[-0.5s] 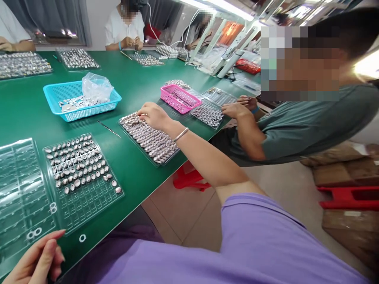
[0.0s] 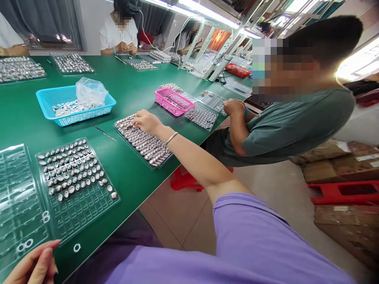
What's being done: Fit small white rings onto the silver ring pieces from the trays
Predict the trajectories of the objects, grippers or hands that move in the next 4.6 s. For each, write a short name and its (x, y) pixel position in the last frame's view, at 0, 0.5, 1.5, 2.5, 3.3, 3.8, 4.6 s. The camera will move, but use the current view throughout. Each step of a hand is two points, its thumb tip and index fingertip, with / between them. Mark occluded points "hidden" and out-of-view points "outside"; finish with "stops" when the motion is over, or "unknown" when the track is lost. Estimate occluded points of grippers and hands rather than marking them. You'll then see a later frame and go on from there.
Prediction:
white piece with black and yellow tip: hidden hidden outside hidden (23, 240) stops
white stemmed piece with silver ring end: hidden hidden hidden (57, 230) (72, 243) (73, 248) (91, 260)
right hand: (135, 125)/(134, 127) (113, 155)/(113, 159) (86, 223)/(78, 229) (50, 240)/(50, 234) (70, 248)/(64, 249) (77, 248)/(78, 252) (86, 279)/(88, 273)

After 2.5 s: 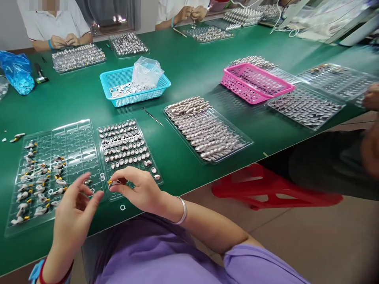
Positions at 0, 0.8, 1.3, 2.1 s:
white stemmed piece with silver ring end: (114, 183) (123, 196) (123, 200) (137, 214)
left hand: (101, 191)/(91, 176) (120, 203)/(121, 200) (119, 204)/(121, 204) (127, 219)/(129, 223)
right hand: (110, 187)/(110, 184) (123, 199)/(119, 197) (127, 200)/(127, 204) (134, 224)/(136, 221)

